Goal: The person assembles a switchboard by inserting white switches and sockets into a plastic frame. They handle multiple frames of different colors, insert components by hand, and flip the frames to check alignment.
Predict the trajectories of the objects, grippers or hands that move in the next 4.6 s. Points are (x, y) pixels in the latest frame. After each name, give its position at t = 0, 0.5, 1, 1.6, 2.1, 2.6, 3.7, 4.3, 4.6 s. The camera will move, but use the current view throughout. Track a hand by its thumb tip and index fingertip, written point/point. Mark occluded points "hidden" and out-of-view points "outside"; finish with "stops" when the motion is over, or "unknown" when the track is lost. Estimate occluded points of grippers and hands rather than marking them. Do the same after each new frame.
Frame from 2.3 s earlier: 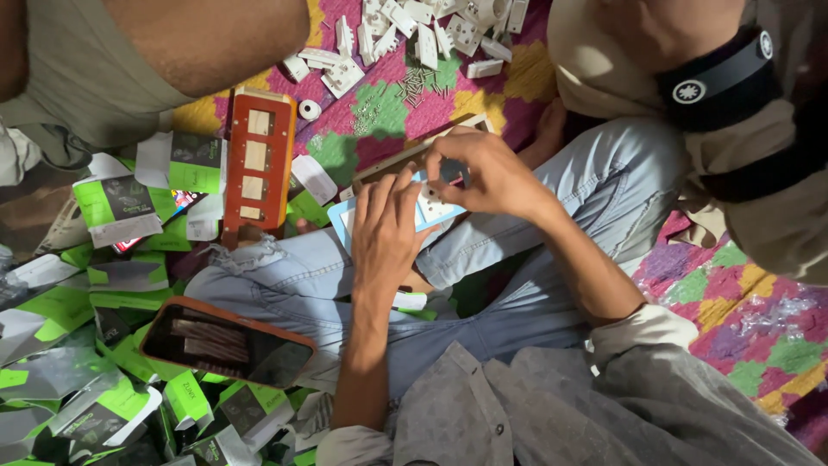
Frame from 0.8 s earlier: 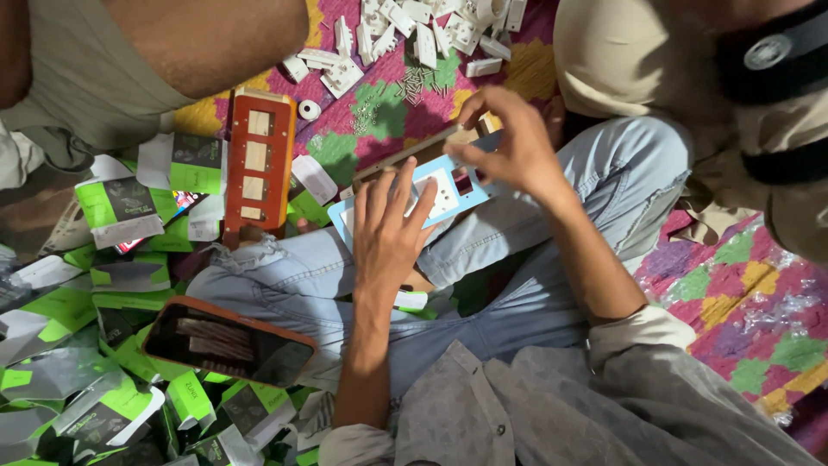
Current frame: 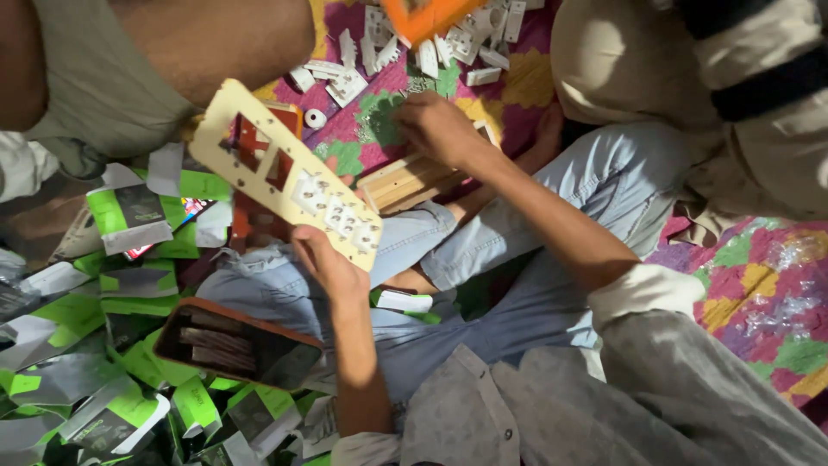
light blue switchboard plate with cream back: (287, 175) (310, 181) (321, 177) (367, 179) (372, 178) (377, 178) (358, 178) stops
left hand: (298, 235)/(298, 171) (296, 224)/(323, 163) (295, 213)/(333, 158) (333, 205)/(379, 171) (336, 206)/(382, 175) (343, 204)/(388, 175) (324, 210)/(364, 173) stops
right hand: (406, 133)/(398, 119) (386, 136)/(379, 125) (397, 141)/(391, 131) (405, 170)/(401, 157) (402, 174)/(396, 163) (405, 175)/(398, 160) (400, 197)/(383, 175) (399, 199)/(389, 174) (398, 199)/(392, 176)

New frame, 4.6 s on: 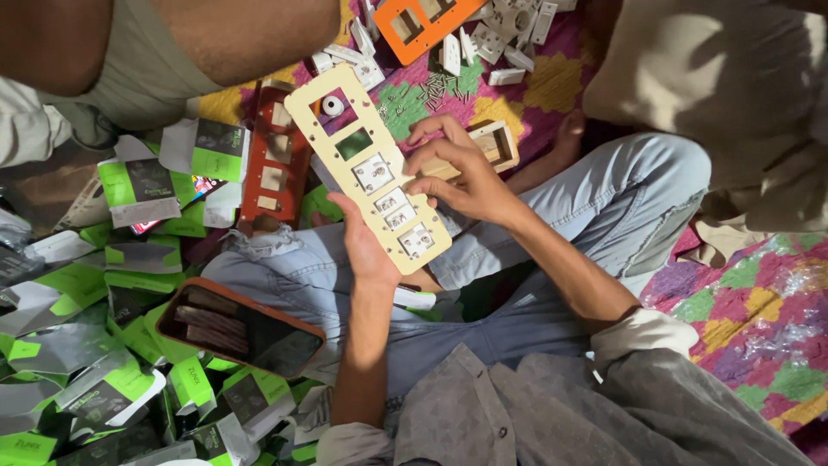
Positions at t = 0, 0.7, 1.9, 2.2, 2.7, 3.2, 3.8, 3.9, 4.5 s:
light blue switchboard plate with cream back: (367, 170) (367, 163) (371, 186) (373, 184) (374, 185) (373, 187) (373, 187) (374, 188) (380, 189)
left hand: (329, 199)/(379, 163) (364, 188)/(333, 170) (380, 184)/(361, 172) (380, 179)/(364, 170) stops
right hand: (407, 194)/(404, 170) (404, 208)/(390, 159) (442, 112)/(438, 107) (436, 118)/(439, 112) (420, 129)/(411, 131) (406, 180)/(403, 172) (405, 182)/(403, 167) (407, 177)/(406, 155) (404, 178)/(408, 154)

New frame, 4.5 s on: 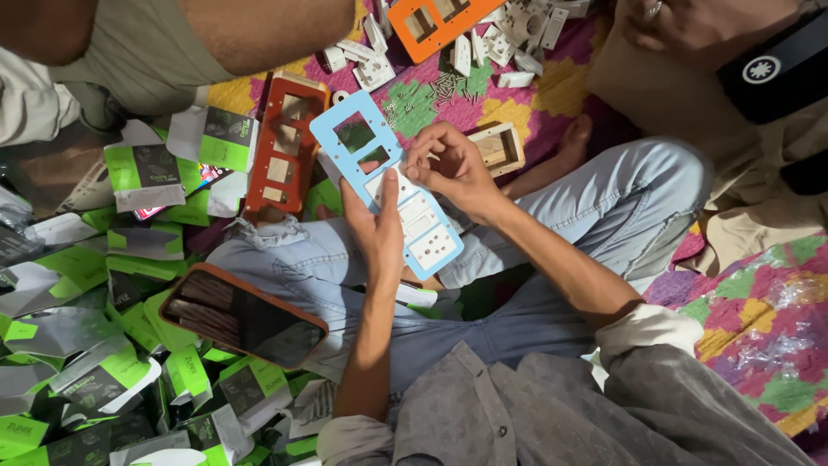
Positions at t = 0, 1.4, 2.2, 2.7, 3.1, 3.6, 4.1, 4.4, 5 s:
light blue switchboard plate with cream back: (386, 185) (374, 180) (398, 179) (377, 165) (429, 173) (495, 216) (320, 147) (340, 152) (362, 152)
left hand: (390, 175)/(375, 167) (389, 175)/(369, 166) (412, 181)/(392, 169) (395, 180)/(314, 148) (452, 231)/(435, 156) (485, 255)/(478, 194) (320, 207)/(376, 157) (313, 202)/(381, 151) (336, 190)/(377, 151)
right hand: (410, 175)/(415, 152) (421, 177)/(411, 168) (415, 181)/(424, 162) (413, 166)/(413, 170) (454, 159)/(449, 155) (506, 186)/(497, 183) (459, 113)/(455, 98) (446, 105)/(446, 98) (452, 98)/(454, 95)

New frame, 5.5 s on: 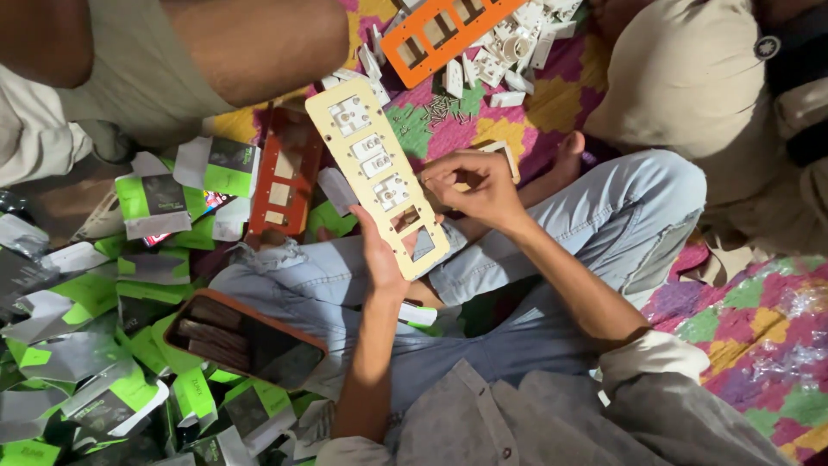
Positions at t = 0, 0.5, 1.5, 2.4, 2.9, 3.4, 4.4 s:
light blue switchboard plate with cream back: (378, 177) (383, 179) (379, 175) (374, 173) (372, 175) (373, 175) (395, 145)
left hand: (350, 209)/(398, 179) (354, 208)/(411, 183) (348, 208)/(401, 177) (345, 210)/(387, 175) (344, 210)/(387, 175) (343, 209)/(387, 175) (404, 207)/(369, 182)
right hand: (435, 185)/(427, 174) (424, 194)/(419, 181) (427, 211)/(423, 180) (424, 215)/(416, 181) (422, 214)/(420, 188) (420, 217)/(420, 189) (436, 195)/(423, 143)

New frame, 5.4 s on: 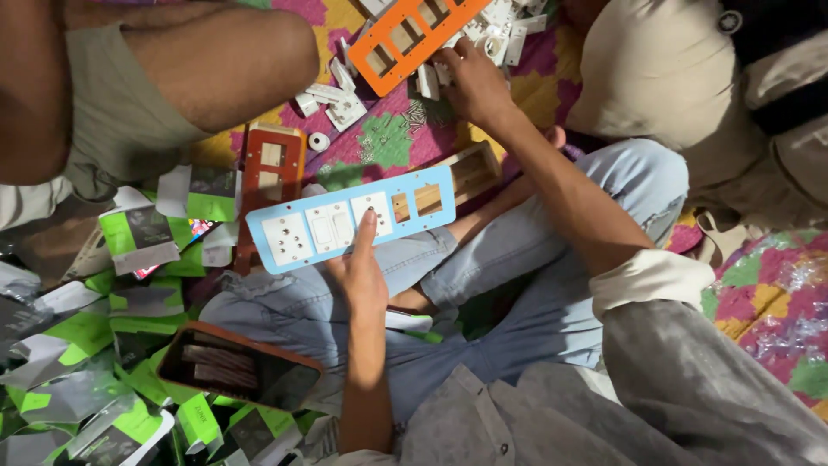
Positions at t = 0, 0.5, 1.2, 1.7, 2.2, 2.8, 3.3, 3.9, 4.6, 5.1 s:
narrow white switch module: hidden (450, 66) (387, 186) (390, 190) (394, 205) (390, 210) (394, 206) (397, 207) (403, 210) (410, 228)
left hand: (370, 219)/(329, 196) (369, 214)/(329, 193) (368, 213)/(337, 196) (367, 214)/(332, 195) (382, 219)/(346, 194) (395, 221)/(352, 191) (401, 217)/(363, 190) (400, 219)/(352, 189) (379, 217)/(360, 193) (365, 214)/(340, 194)
right hand: (449, 89)/(437, 52) (460, 75)/(462, 60) (406, 199)/(403, 184) (408, 200)/(412, 170) (413, 240)/(395, 168) (406, 247)/(399, 177) (409, 245)/(404, 175) (401, 243)/(393, 188) (404, 233)/(402, 186) (420, 234)/(423, 222)

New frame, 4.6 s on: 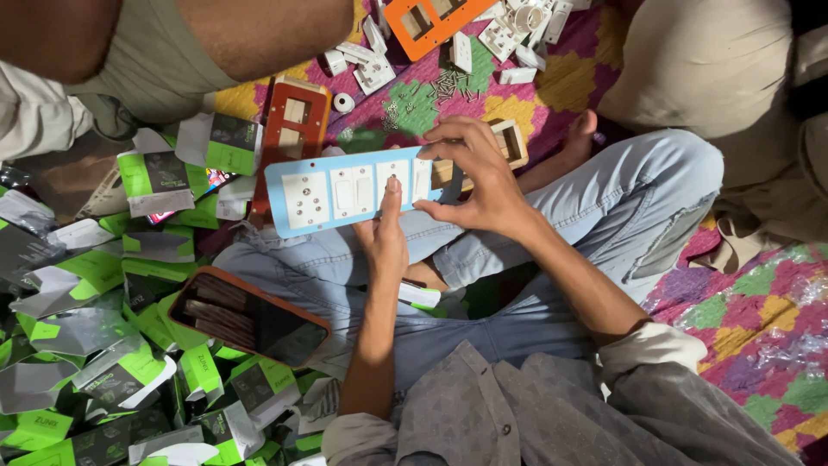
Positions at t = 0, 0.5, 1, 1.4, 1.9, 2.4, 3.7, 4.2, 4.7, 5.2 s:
light blue switchboard plate with cream back: (366, 189) (358, 184) (344, 181) (342, 181) (321, 184) (337, 182) (340, 180) (358, 179) (369, 180) (371, 180)
narrow white switch module: (422, 180) (427, 200) (502, 139) (498, 137) (434, 151) (400, 166) (394, 164) (412, 177) (423, 181) (423, 178)
left hand: (395, 186)/(377, 161) (381, 182)/(357, 160) (359, 183)/(337, 159) (359, 185)/(334, 157) (349, 186)/(319, 166) (369, 180)/(338, 160) (399, 180)/(340, 146) (410, 186)/(374, 150) (422, 190)/(389, 150) (422, 189)/(390, 151)
right hand: (420, 204)/(424, 155) (436, 206)/(441, 194) (502, 148)/(522, 121) (499, 147)/(512, 117) (439, 166)/(435, 147) (407, 171)/(399, 152) (400, 170)/(404, 173) (415, 166)/(414, 146) (425, 172)/(427, 153) (424, 177)/(423, 150)

